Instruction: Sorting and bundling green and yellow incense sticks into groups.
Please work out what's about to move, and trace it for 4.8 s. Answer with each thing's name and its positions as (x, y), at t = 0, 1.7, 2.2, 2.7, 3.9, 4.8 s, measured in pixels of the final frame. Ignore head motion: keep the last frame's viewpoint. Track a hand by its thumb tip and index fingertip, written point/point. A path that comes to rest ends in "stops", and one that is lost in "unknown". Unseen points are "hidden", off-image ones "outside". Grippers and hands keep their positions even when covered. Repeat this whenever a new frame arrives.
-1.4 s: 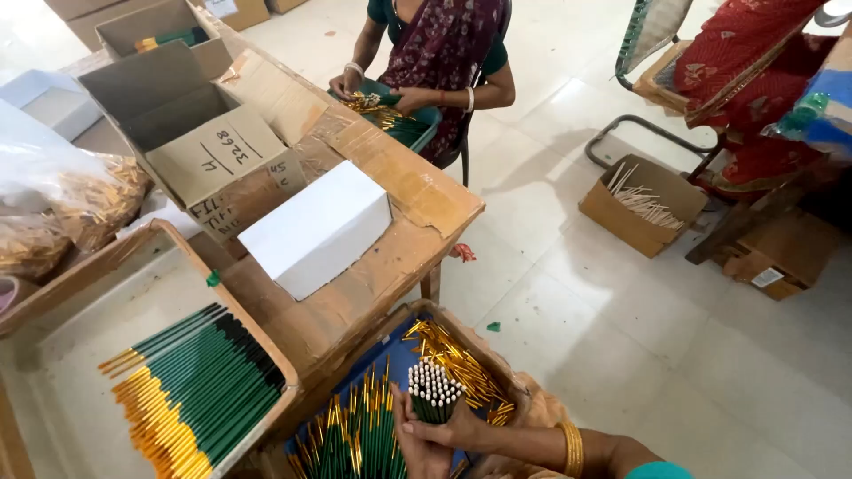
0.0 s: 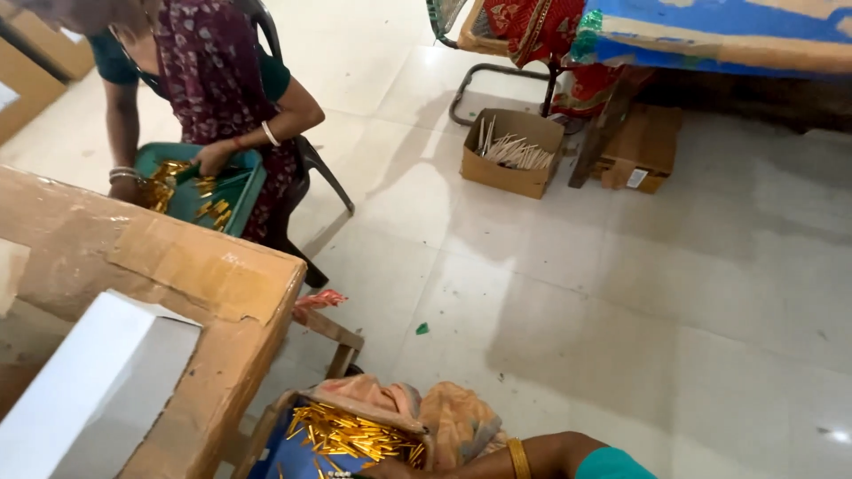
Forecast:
bundle of green sticks with black ends: hidden (376, 471) (377, 478) (355, 475) outside outside

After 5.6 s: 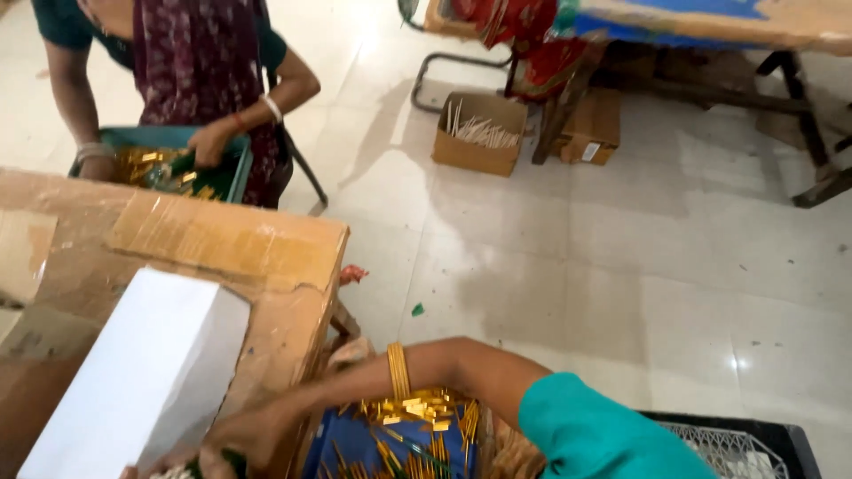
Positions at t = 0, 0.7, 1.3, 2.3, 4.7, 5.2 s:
bundle of green sticks with black ends: (197, 468) (208, 456) outside (266, 441) (229, 314) (235, 304)
right hand: (246, 474)/(212, 465) (245, 474)/(197, 459) (241, 478)/(170, 460) outside (209, 342)/(213, 331) (207, 335)/(216, 318)

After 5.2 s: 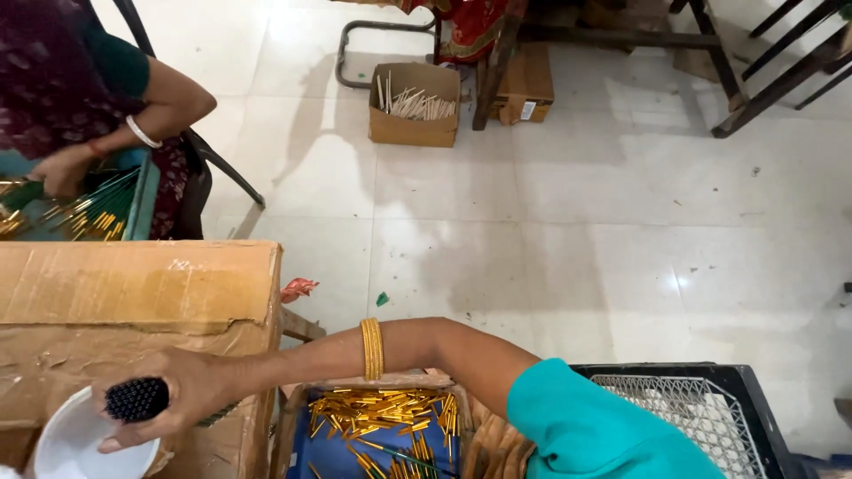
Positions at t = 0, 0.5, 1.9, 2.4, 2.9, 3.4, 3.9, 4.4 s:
bundle of green sticks with black ends: (141, 399) (140, 420) (174, 401) (178, 393) (172, 376) (177, 334) (44, 445) (43, 463)
right hand: (107, 453)/(119, 422) (115, 474)/(130, 444) (128, 436)/(138, 409) (132, 431)/(147, 405) (135, 423)/(147, 392) (149, 367)/(142, 342) outside/(2, 433) outside/(6, 473)

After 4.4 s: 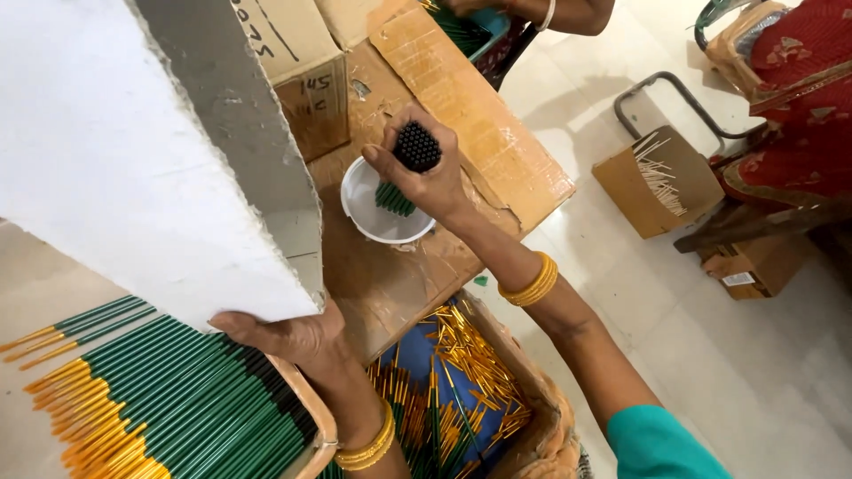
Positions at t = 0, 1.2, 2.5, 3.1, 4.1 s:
bundle of green sticks with black ends: (409, 162) (449, 135) (529, 102) (538, 118) (542, 127)
white cardboard box cover: (160, 160) (205, 131) (328, 169) stops
left hand: (255, 310)/(206, 291) (260, 285)/(239, 250) (588, 240)/(646, 173) (528, 229)/(529, 204) (514, 221)/(518, 197)
right hand: (368, 151)/(394, 148) (416, 109)/(435, 104) (503, 94)/(518, 91) (510, 113)/(522, 117) (511, 112)/(528, 114)

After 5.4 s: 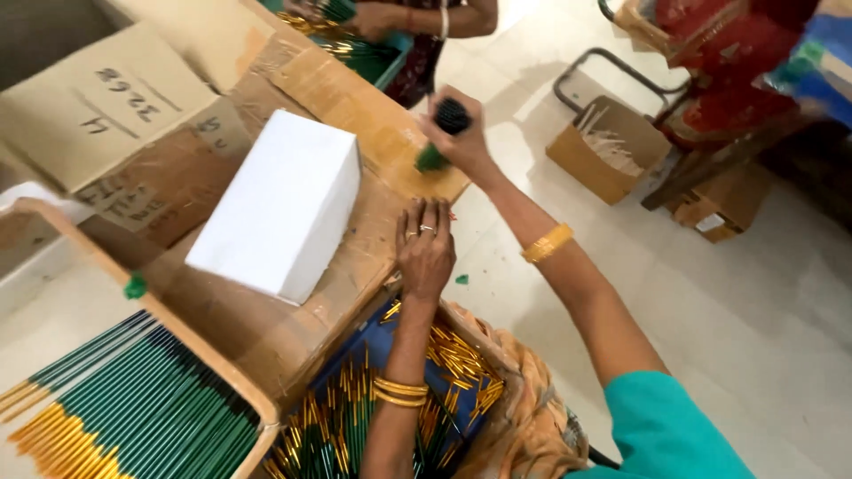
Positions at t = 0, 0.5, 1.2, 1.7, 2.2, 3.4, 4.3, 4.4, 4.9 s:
bundle of green sticks with black ends: (443, 132) (492, 208) (397, 434) (390, 448) (406, 465) (356, 453) (361, 436) (361, 436) (392, 458)
left hand: (443, 227)/(440, 200) (445, 280)/(445, 271) (414, 438)/(438, 412) (410, 438)/(405, 436) (429, 459)/(417, 446) (389, 449)/(381, 443) (400, 435)/(393, 424) (400, 436)/(394, 424) (415, 455)/(397, 451)
right hand: (419, 117)/(434, 118) (513, 163)/(519, 167) outside (493, 456)/(478, 431) (452, 404)/(438, 402) (383, 329)/(372, 320) (398, 362)/(397, 373) (398, 364)/(397, 373) (395, 366)/(387, 359)

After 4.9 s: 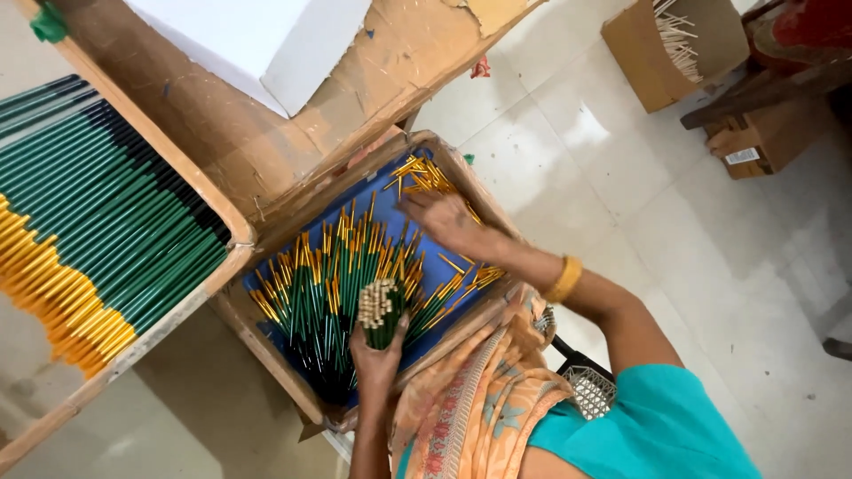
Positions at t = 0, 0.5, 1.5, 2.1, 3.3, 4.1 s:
bundle of green sticks with black ends: (381, 311) (363, 287) (367, 286) (382, 293) (388, 302) (369, 289)
left hand: (404, 316)/(387, 307) (402, 298)/(387, 291) (405, 299)/(403, 287) (404, 297)/(393, 289) (408, 308)/(395, 300) (405, 298)/(398, 292)
right hand: (408, 226)/(401, 216) (417, 190)/(409, 175) (424, 226)/(421, 229) (397, 237)/(406, 239) (408, 239)/(411, 241) (408, 220)/(405, 227)

